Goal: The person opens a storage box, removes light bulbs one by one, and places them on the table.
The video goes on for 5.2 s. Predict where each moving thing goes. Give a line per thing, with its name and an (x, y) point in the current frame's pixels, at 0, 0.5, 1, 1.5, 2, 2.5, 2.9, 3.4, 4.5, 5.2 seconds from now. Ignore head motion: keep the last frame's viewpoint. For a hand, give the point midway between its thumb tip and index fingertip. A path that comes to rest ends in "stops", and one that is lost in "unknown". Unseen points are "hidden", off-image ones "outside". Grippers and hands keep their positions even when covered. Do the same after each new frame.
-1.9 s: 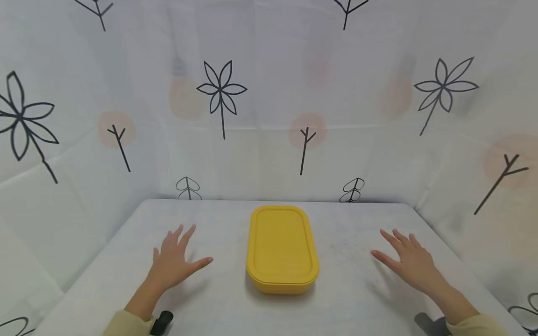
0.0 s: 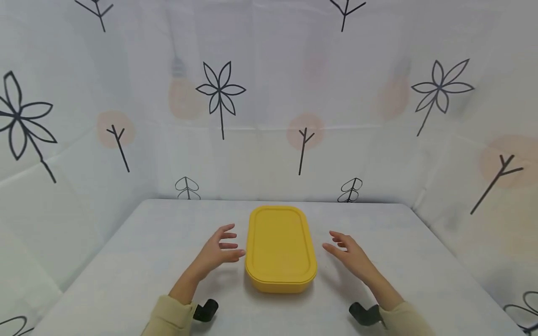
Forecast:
yellow plastic lid: (280, 244) (280, 244) (281, 243) (281, 242) (280, 242) (279, 240) (278, 237) (271, 230) (237, 225) (212, 226)
left hand: (247, 239) (254, 242) (258, 246) (258, 245) (258, 244) (257, 243) (256, 238) (249, 233) (212, 230) (184, 234)
right hand: (334, 240) (323, 243) (318, 245) (317, 245) (318, 245) (317, 242) (317, 238) (312, 232) (277, 227) (251, 231)

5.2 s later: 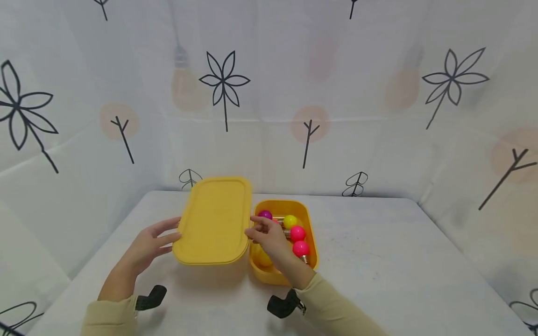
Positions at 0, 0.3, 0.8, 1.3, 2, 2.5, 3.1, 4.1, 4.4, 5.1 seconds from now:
yellow plastic lid: (215, 219) (205, 220) (193, 224) (192, 233) (195, 243) (196, 247) stops
left hand: (188, 227) (178, 227) (166, 229) (167, 236) (170, 245) (169, 252) (167, 247) (206, 225) (225, 225) (257, 234)
right hand: (254, 224) (244, 226) (229, 234) (226, 245) (226, 254) (226, 259) (222, 248) (242, 217) (256, 212) (276, 206)

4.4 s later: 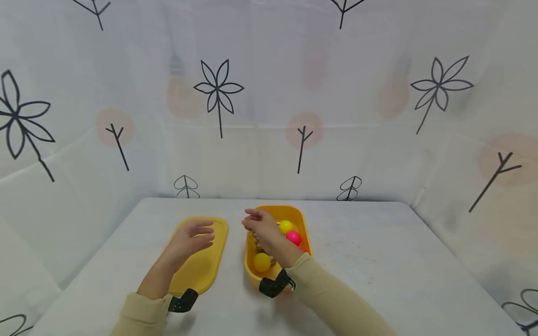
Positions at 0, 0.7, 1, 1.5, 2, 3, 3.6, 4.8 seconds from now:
yellow light bulb: (262, 262) (262, 262) (262, 262) (262, 262) (262, 262) (272, 275) (271, 256) (294, 230)
left hand: (220, 230) (252, 239) (256, 243) stops
right hand: (251, 217) (270, 211) (270, 213) (268, 231) (271, 252) (280, 276) (279, 257) (303, 232)

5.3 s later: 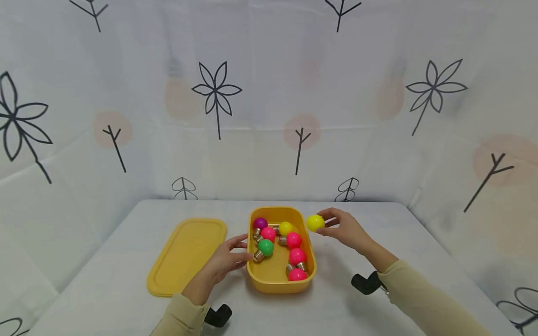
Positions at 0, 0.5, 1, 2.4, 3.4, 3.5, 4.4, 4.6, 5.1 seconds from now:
yellow light bulb: (316, 223) (326, 222) (324, 227) (326, 237) stops
right hand: (325, 224) (335, 222) (332, 227) (332, 223) (314, 214) (312, 214) (288, 217) (281, 221) (271, 235)

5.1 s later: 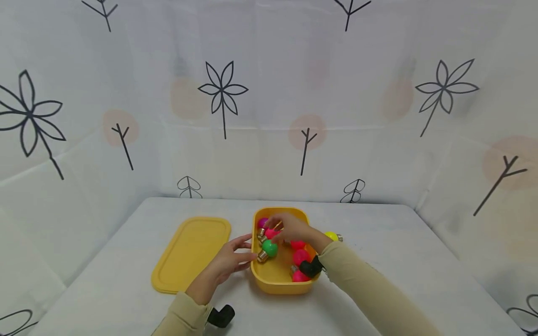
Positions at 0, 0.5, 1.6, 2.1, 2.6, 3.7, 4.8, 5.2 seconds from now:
green light bulb: (269, 248) (268, 248) (270, 265) (276, 257) (294, 242) (350, 238) (363, 242) (361, 243)
right hand: (276, 236) (275, 248) (278, 265) (285, 259) (301, 242) (358, 240) (373, 242) (371, 242)

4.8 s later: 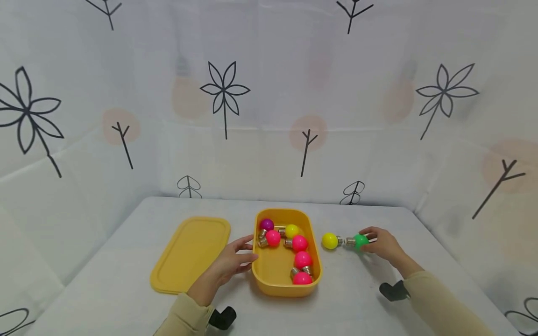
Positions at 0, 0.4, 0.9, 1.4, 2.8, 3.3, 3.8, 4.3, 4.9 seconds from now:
right hand: (370, 243) (369, 243) (370, 239) (361, 232) (321, 222) (306, 219) (288, 224) (280, 233) (275, 243)

